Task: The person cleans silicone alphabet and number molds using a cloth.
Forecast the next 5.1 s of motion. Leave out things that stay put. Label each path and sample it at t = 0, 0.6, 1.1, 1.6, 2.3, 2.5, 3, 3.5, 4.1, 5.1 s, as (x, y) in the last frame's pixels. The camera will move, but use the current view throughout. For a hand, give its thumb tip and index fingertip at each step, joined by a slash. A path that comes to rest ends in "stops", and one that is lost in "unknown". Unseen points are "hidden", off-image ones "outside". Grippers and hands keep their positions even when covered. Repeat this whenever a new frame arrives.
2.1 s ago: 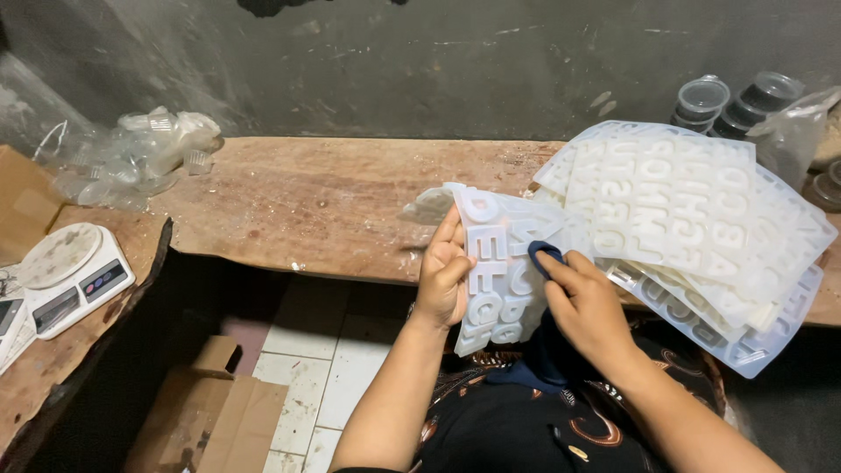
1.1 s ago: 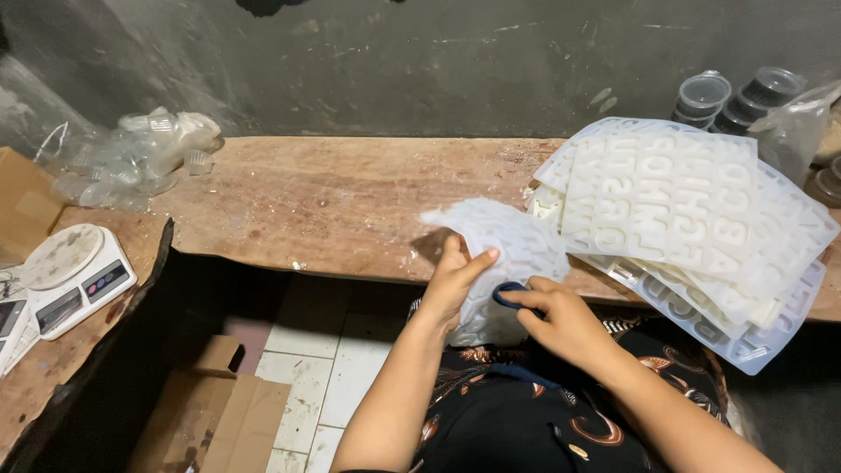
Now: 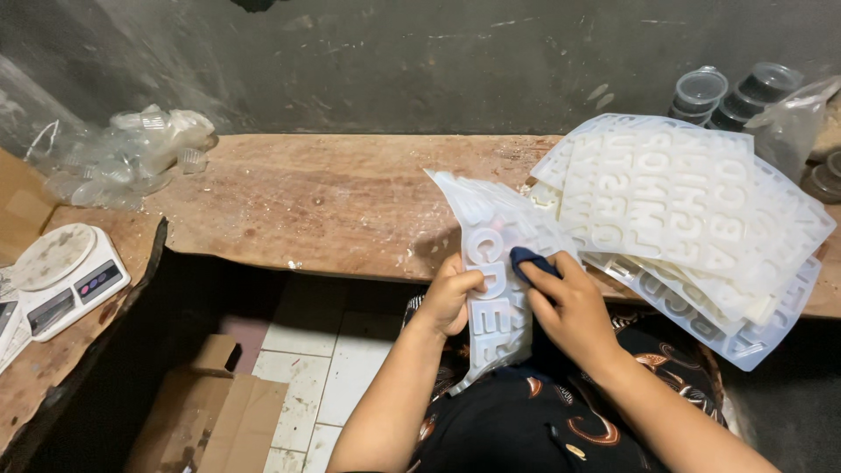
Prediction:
translucent white silicone alphabet and number mold: (503, 263) (500, 259) (504, 260) (504, 263) (510, 265) (513, 261) (516, 269) (520, 230) (519, 247) (524, 257)
navy blue cloth: (536, 286) (526, 289) (570, 315) (563, 318) (563, 320) (563, 320) (602, 326) (591, 309) (606, 295) (566, 300)
left hand: (488, 289)/(495, 258) (475, 280)/(475, 254) (471, 288)/(476, 261) (478, 303)/(494, 269) (484, 314)/(505, 284) (484, 314)/(502, 289) (480, 316)/(500, 268) (472, 259)/(467, 231) (477, 252)/(480, 229) (488, 257)/(486, 250)
right hand: (532, 289)/(519, 265) (527, 305)/(512, 285) (572, 269)/(557, 248) (566, 267)/(547, 249) (555, 265)/(535, 245) (558, 267)/(540, 248) (577, 231)/(575, 238) (585, 242)/(590, 220) (629, 222)/(640, 204) (569, 261)/(562, 245)

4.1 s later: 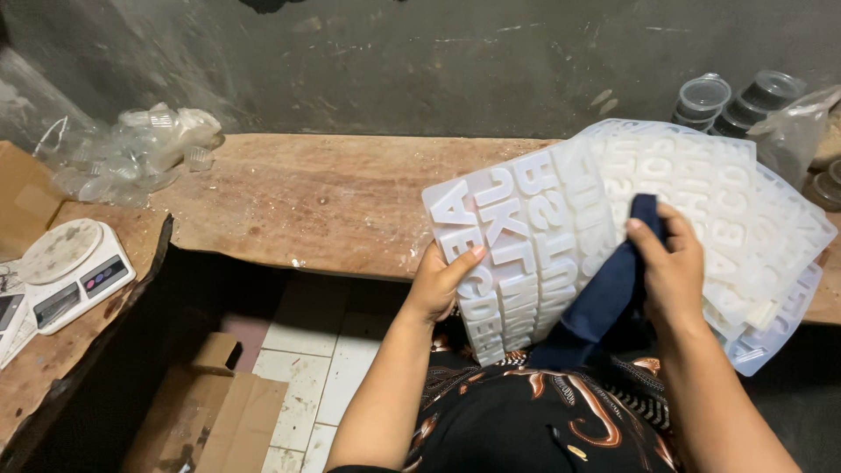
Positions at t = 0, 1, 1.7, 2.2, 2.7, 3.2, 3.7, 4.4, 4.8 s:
translucent white silicone alphabet and number mold: (523, 247) (528, 256) (530, 254) (527, 252) (539, 255) (529, 249) (532, 247) (535, 250) (520, 251)
navy blue cloth: (608, 296) (569, 300) (567, 303) (577, 301) (576, 295) (548, 300) (535, 299) (533, 305) (544, 308)
left hand: (481, 251)/(484, 229) (493, 257)/(490, 250) (491, 257)/(490, 248) (489, 254)/(486, 242) (494, 257)/(490, 249) (507, 262)/(502, 261) (506, 261)/(504, 259) (504, 264)/(500, 262) (468, 234)/(493, 242)
right hand: (633, 223)/(644, 206) (572, 261)/(566, 245) (569, 263)/(560, 252) (588, 259)/(581, 246) (586, 251)/(581, 232) (555, 253)/(547, 234) (535, 264)/(526, 244) (533, 271)/(524, 254) (555, 261)/(548, 237)

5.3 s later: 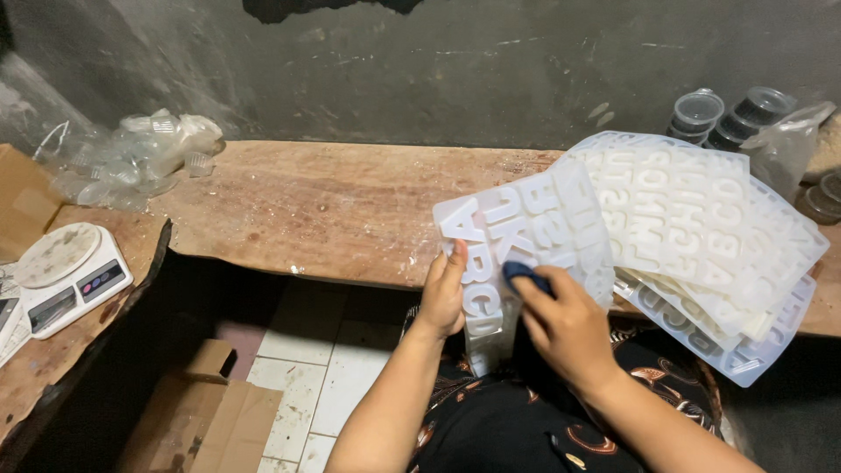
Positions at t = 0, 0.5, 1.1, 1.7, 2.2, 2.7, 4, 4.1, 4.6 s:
translucent white silicone alphabet and number mold: (526, 258) (509, 261) (508, 264) (556, 231) (544, 224) (524, 245) (479, 257) (474, 252) (469, 256)
navy blue cloth: (528, 322) (532, 324) (591, 318) (576, 317) (567, 298) (553, 350) (551, 310) (544, 309) (530, 309)
left hand: (460, 242)/(486, 234) (453, 230)/(485, 231) (438, 222)/(468, 226) (455, 244)/(456, 227) (402, 241)/(452, 211) (429, 266)/(458, 265) (509, 317)/(497, 313) (493, 316)/(488, 311) (472, 307)/(480, 271)
right hand: (529, 308)/(517, 277) (536, 300)/(527, 277) (573, 260)/(608, 232) (609, 234)/(618, 214) (659, 221)/(635, 238) (557, 290)/(543, 305) (550, 290)/(539, 261) (543, 307)/(533, 276) (536, 326)/(522, 292)

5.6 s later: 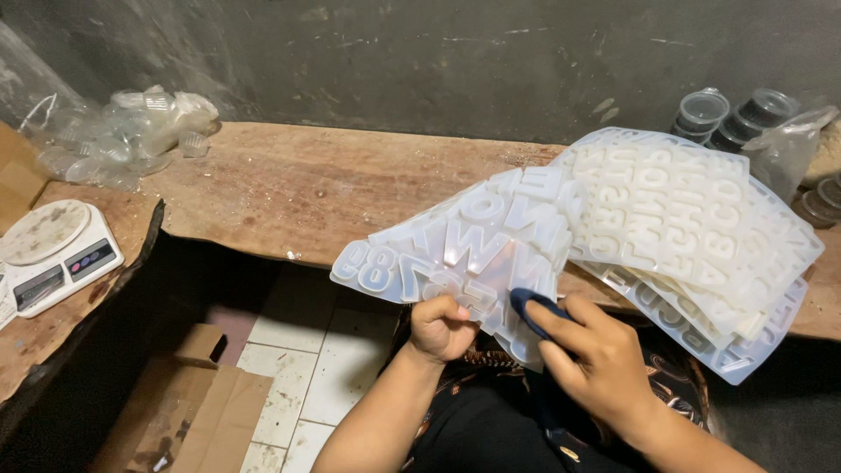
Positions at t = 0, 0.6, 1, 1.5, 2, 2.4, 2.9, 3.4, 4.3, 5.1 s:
translucent white silicone alphabet and number mold: (478, 252) (480, 255) (486, 258) (488, 256) (487, 260) (480, 257) (488, 265) stops
navy blue cloth: (536, 318) (544, 325) (551, 323) (549, 332) (582, 331) (549, 327) (571, 336) (566, 335) (587, 326) (591, 320)
left hand: (463, 312)/(482, 283) (467, 313)/(489, 287) (475, 317)/(497, 296) (471, 314)/(490, 297) (477, 297)/(506, 267) (501, 310)/(517, 306) (498, 319)/(522, 300) (496, 319)/(518, 334) (489, 315)/(507, 312) (494, 326)/(510, 310)
right hand: (547, 334)/(530, 308) (550, 323)/(528, 296) (554, 316)/(538, 280) (550, 329)/(528, 295) (597, 300)/(575, 261) (552, 324)/(537, 284) (581, 301)/(567, 267) (575, 300)/(565, 265) (559, 274)/(546, 257) (565, 261)/(551, 248)

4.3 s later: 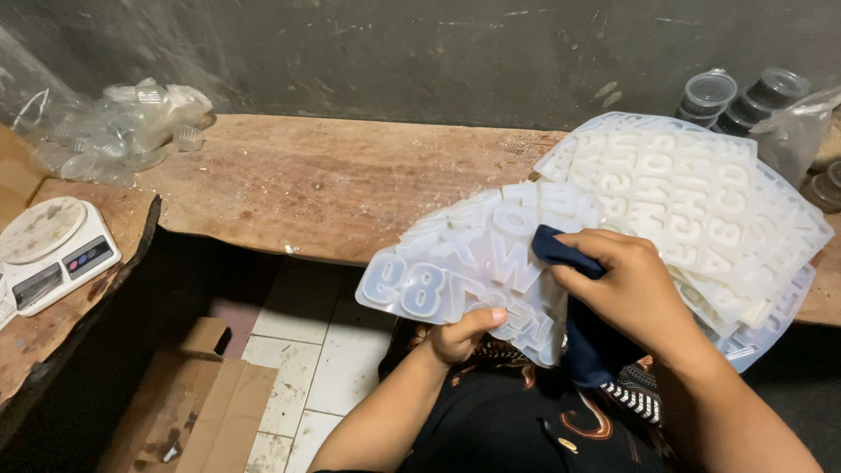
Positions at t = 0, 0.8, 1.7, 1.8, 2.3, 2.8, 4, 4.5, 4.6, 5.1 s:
navy blue cloth: (589, 322) (593, 315) (558, 296) (539, 307) (555, 294) (544, 275) (531, 316) (555, 292) (537, 315) (526, 316)
left hand: (490, 310)/(508, 307) (494, 320)/(510, 304) (495, 317)/(508, 315) (495, 314)/(514, 296) (494, 316)/(506, 323) (501, 325)/(517, 298) (497, 320)/(517, 303) (500, 325)/(518, 314) (495, 318)/(512, 297) (467, 292)/(513, 285)
right hand: (560, 269)/(546, 252) (567, 255)/(552, 242) (555, 301)/(550, 273) (538, 319)/(531, 288) (551, 301)/(552, 271) (535, 283)/(534, 264) (528, 325)/(521, 298) (552, 300)/(548, 275) (537, 321)/(535, 296) (525, 332)/(526, 299)

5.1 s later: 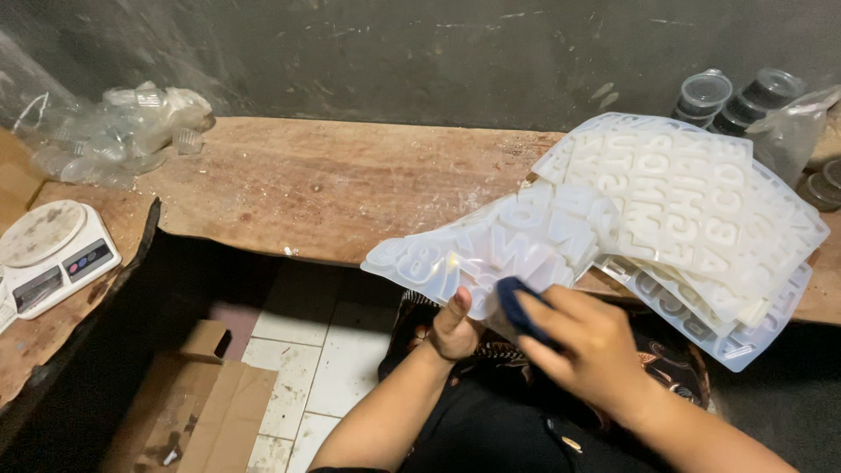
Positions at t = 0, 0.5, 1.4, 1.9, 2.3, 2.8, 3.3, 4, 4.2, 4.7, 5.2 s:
navy blue cloth: (523, 311) (492, 330) (526, 307) (535, 307) (558, 308) (559, 330) (524, 303) (603, 331) (594, 334) (585, 334) (581, 296)
left hand: (465, 289)/(511, 281) (487, 261)/(523, 313) (440, 260)/(504, 238) (441, 270)/(492, 243) (468, 288)/(512, 268) (486, 301)/(513, 264) (503, 304)/(528, 285) (497, 309)/(506, 289) (507, 308)/(514, 283) (464, 311)/(493, 268) (459, 319)/(496, 279)
right hand: (522, 328)/(522, 295) (485, 348)/(476, 316) (519, 316)/(515, 293) (527, 317)/(524, 291) (546, 298)/(541, 278) (547, 309)/(533, 291) (515, 310)/(520, 292) (610, 268)/(616, 277) (594, 273)/(582, 251) (591, 279)/(575, 249) (577, 290)/(566, 267)

